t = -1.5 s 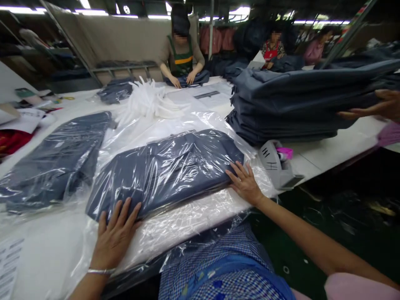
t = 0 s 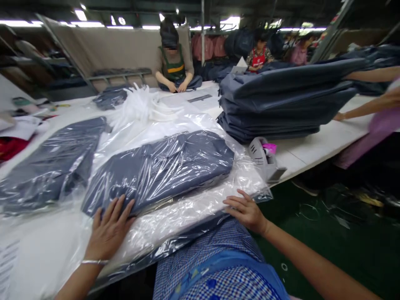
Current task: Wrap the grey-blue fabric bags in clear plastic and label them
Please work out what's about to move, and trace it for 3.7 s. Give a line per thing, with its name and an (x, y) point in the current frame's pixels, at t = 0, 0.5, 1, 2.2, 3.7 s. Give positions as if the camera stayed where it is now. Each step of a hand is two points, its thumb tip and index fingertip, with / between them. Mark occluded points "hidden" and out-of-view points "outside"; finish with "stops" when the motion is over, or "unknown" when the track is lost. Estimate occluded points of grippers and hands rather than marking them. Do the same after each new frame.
grey-blue bag in clear plastic: (161, 173) (164, 171) (173, 169) (176, 167) (179, 167)
left hand: (131, 220)/(132, 202) (130, 221)/(133, 203) (123, 238)/(124, 224) (99, 235)/(100, 237) (96, 250)/(106, 244)
right hand: (234, 211)/(225, 211) (205, 164)/(205, 165) stops

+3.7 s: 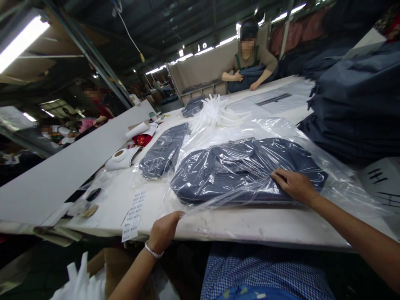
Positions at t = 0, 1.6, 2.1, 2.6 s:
grey-blue bag in clear plastic: (245, 173) (226, 167) (223, 169) (228, 175)
right hand: (273, 175)/(273, 177) (342, 192)/(340, 193) (313, 170)/(317, 176) (316, 171)/(317, 172)

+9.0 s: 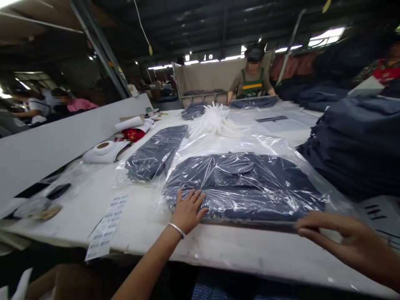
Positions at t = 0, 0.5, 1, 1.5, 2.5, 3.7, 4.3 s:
grey-blue bag in clear plastic: (241, 188) (239, 185) (233, 186) (237, 187) (240, 186) (212, 185) (248, 208)
strip of clear tape: (292, 227) (204, 195) (188, 190) (190, 185) hidden hidden hidden
left hand: (207, 208)/(207, 195) (184, 192)/(190, 181) (181, 191)/(183, 176) (181, 192)/(183, 177) (210, 203)/(211, 185) (182, 178)/(184, 178) (255, 249)/(263, 258)
right hand: (288, 229)/(283, 226) (207, 197)/(207, 199) (191, 193)/(194, 190) (191, 188)/(198, 181) (243, 228)/(246, 224) (263, 163)/(238, 170) (233, 157)/(238, 158)

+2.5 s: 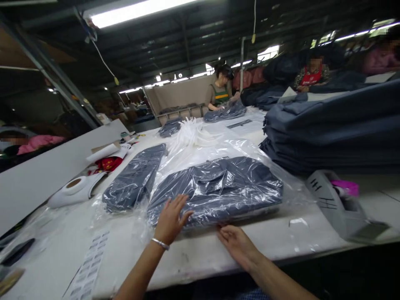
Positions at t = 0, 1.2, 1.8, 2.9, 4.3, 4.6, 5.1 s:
grey-blue bag in clear plastic: (216, 192) (183, 197) (225, 209) (236, 200) (240, 199) (239, 200) (218, 203)
white barcode label: hidden hidden hidden outside outside (136, 298) (203, 218)
left hand: (192, 214)/(191, 197) (155, 198)/(160, 198) (234, 245)/(247, 251) (176, 188)/(181, 183) (192, 183)/(192, 184) (191, 185)/(191, 186) (188, 214)/(197, 222)
right hand: (224, 229)/(226, 225) (227, 167)/(211, 177) (206, 167)/(211, 167) outside outside (159, 284)/(151, 293) (218, 223)/(209, 222)

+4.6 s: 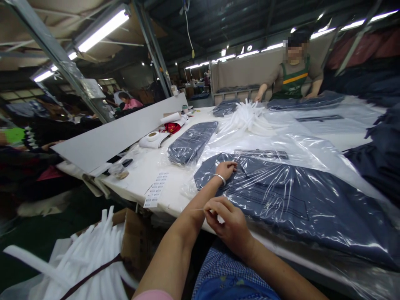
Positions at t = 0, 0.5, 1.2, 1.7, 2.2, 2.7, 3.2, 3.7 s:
grey-blue bag in clear plastic: (284, 198) (264, 188) stops
white barcode label: (199, 209) (251, 190) (261, 180) (260, 173) (259, 176) stops
left hand: (238, 164)/(237, 164) (237, 182)/(240, 192) (255, 179)/(252, 173) (258, 173)/(255, 168) (255, 176)/(255, 169) (254, 178)/(256, 171) (253, 179)/(256, 173) (255, 182)/(259, 180)
right hand: (210, 212)/(205, 213) (263, 201)/(254, 196) (269, 183)/(267, 178) (264, 176)/(263, 170) (263, 179)/(262, 172) (263, 180)/(260, 172) (263, 180)/(260, 172) (269, 181)/(265, 172)

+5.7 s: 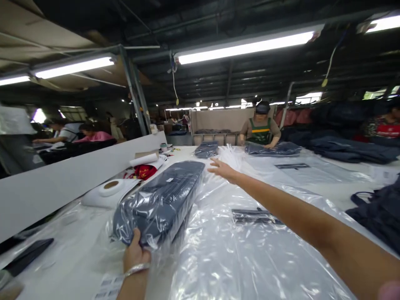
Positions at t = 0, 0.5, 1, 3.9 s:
grey-blue bag in clear plastic: (164, 198) (194, 194) (303, 180) (303, 180)
right hand: (207, 170)/(210, 158) outside unknown

